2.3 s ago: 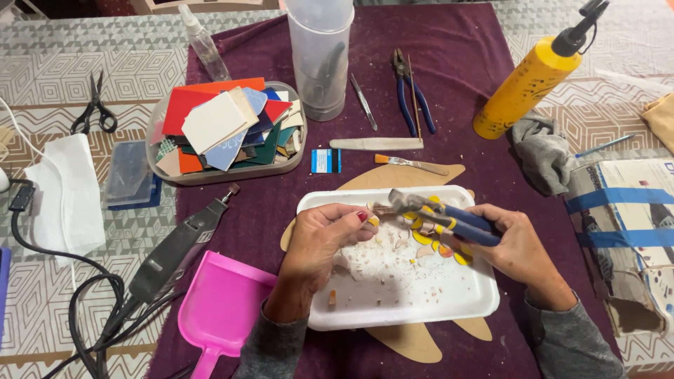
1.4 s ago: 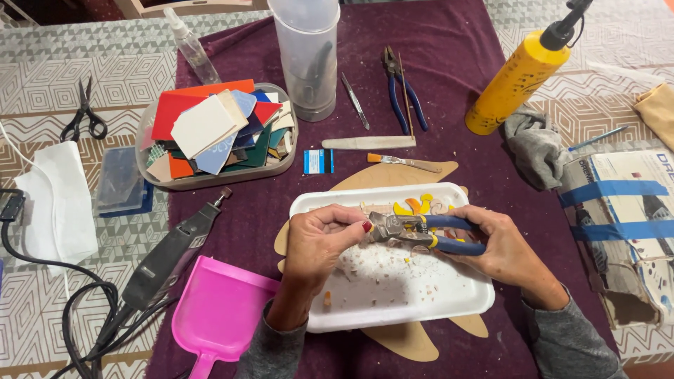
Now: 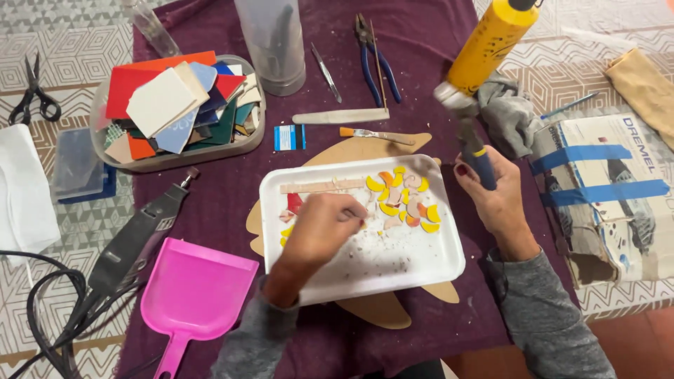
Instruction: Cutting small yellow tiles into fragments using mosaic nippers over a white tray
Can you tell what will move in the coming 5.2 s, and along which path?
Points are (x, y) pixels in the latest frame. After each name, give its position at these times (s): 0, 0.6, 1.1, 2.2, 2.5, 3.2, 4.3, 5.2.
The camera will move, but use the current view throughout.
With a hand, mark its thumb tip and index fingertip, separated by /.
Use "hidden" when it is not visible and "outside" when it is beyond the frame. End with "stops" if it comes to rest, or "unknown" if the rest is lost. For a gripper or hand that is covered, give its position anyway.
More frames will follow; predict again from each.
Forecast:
blue and yellow handled tile nippers: (471, 140) (493, 131) (464, 147) (426, 171) (413, 191) (400, 203) stops
small orange tile fragment: hidden hidden hidden (333, 178) (339, 189) (344, 197) stops
left hand: (358, 220)/(369, 215) (299, 189)/(309, 186) (274, 223)/(288, 224) (337, 184)/(330, 172) (328, 181)/(339, 180) (344, 203)/(342, 187) (342, 201)/(346, 189) (348, 198)/(346, 188)
right hand: (454, 169)/(456, 160) (468, 156)/(462, 169) (450, 174)/(458, 163) (432, 199)/(442, 172) (426, 209)/(434, 181) (421, 219)/(425, 192) stops

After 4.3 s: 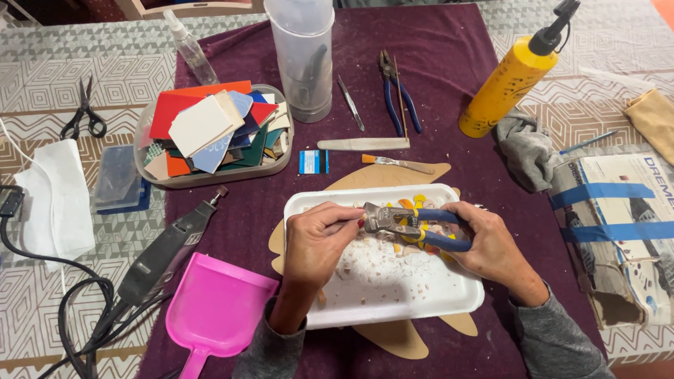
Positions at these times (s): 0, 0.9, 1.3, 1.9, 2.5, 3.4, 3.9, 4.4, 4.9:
right hand: (435, 243)/(439, 220) (437, 239)/(441, 219) (437, 242)/(439, 215) (437, 244)/(437, 230) (437, 247)/(437, 216) (439, 247)/(438, 222) (443, 245)/(440, 222) (443, 246)/(441, 229) (446, 249)/(446, 234)

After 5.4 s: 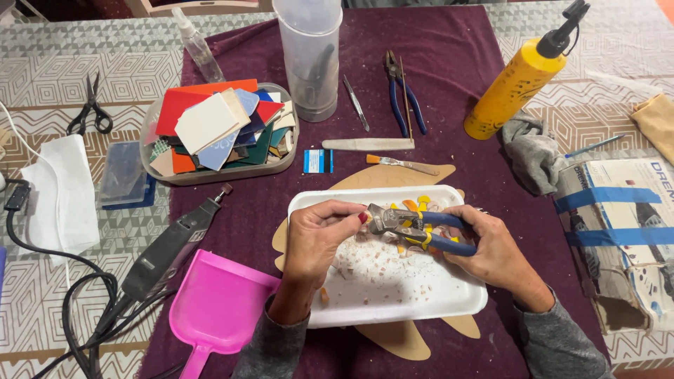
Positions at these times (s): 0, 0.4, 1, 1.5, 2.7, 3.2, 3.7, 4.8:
blue and yellow handled tile nippers: (420, 227) (421, 227) (423, 228) (427, 218) (420, 225) (422, 225) (425, 222) (462, 195)
left hand: (367, 219)/(365, 207) (366, 223)/(366, 208) (364, 221)/(365, 206) (353, 212)/(358, 202) (366, 220)/(366, 211) (367, 219)/(368, 207) (362, 216)/(363, 203) (288, 210)/(298, 205)
right hand: (447, 250)/(439, 219) (452, 251)/(443, 223) (448, 246)/(443, 230) (452, 244)/(449, 223) (452, 251)/(444, 222) (445, 245)/(443, 231) (448, 245)/(448, 232) (460, 221)/(465, 203)

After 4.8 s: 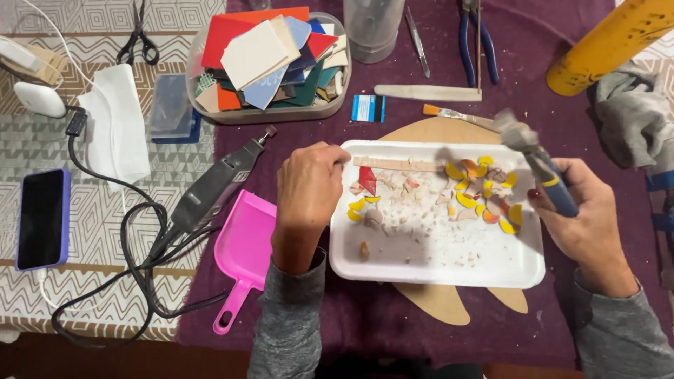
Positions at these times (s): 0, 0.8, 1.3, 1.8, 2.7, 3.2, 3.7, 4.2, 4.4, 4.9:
blue and yellow handled tile nippers: (539, 163) (522, 168) (478, 189) stops
small pale pinkish tile fragment: hidden (390, 150) (416, 173) (422, 167) (421, 169) (421, 170) (424, 169) (423, 171) stops
left hand: (337, 165)/(348, 160) (391, 155)/(393, 145) (416, 172)/(417, 158) (410, 171)/(423, 161) (410, 176)/(420, 161) (417, 176)/(416, 162) (419, 178)/(420, 167) (418, 178)/(419, 165) (416, 173)/(411, 159) (419, 174)/(414, 161)
right hand: (530, 194)/(541, 173) (519, 199)/(536, 169) (501, 211)/(514, 182) (499, 215)/(512, 183) (498, 214)/(511, 197) (495, 216)/(510, 181) (495, 218)/(506, 185) (502, 211)/(510, 199) (504, 212)/(513, 184) (495, 218)/(511, 183)

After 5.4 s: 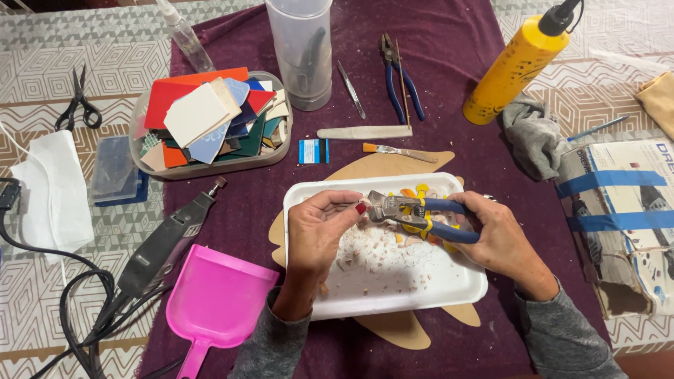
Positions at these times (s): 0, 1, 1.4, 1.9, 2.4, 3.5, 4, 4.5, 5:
blue and yellow handled tile nippers: (422, 214) (423, 211) (423, 212) (422, 212) (426, 209) (420, 211) (422, 212) (417, 217) (419, 191)
right hand: (440, 233)/(446, 208) (445, 232)/(450, 207) (442, 234)/(446, 204) (443, 237)/(448, 218) (442, 234)/(451, 215) (440, 232)/(450, 220) (444, 238)/(451, 206) (435, 242)/(443, 207) (447, 219)/(458, 198)

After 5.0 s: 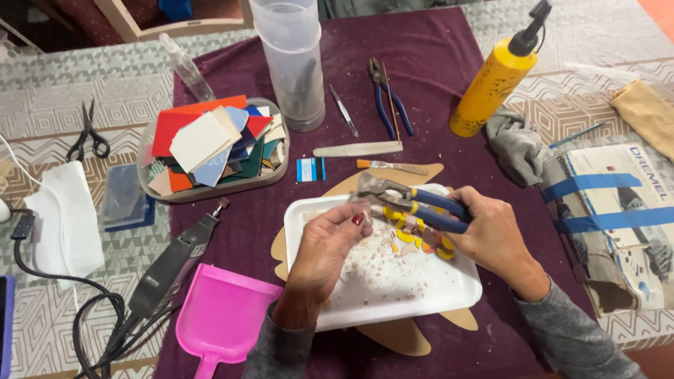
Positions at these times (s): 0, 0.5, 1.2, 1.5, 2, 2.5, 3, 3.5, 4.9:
blue and yellow handled tile nippers: (411, 201) (367, 184) (411, 182) (400, 203) (391, 205) (392, 209) (392, 209) (395, 210) (393, 205)
small pale pinkish tile fragment: (364, 216) (375, 175) (340, 184) (339, 186) (342, 188) (345, 189) (345, 190) (345, 193) (345, 187)
left hand: (360, 218)/(365, 207) (370, 168)/(376, 170) (336, 185)/(334, 178) (338, 191)/(335, 177) (339, 195)/(340, 187) (339, 196)/(343, 186) (337, 200)/(340, 188) (341, 200)/(343, 190) (344, 197)/(349, 185)
right hand: (438, 227)/(448, 207) (392, 246)/(405, 183) (437, 189)/(435, 183) (431, 218)/(429, 197) (417, 225)/(418, 199) (420, 226)/(418, 205) (420, 225)/(417, 211) (421, 213)/(421, 212) (413, 240)/(404, 215)

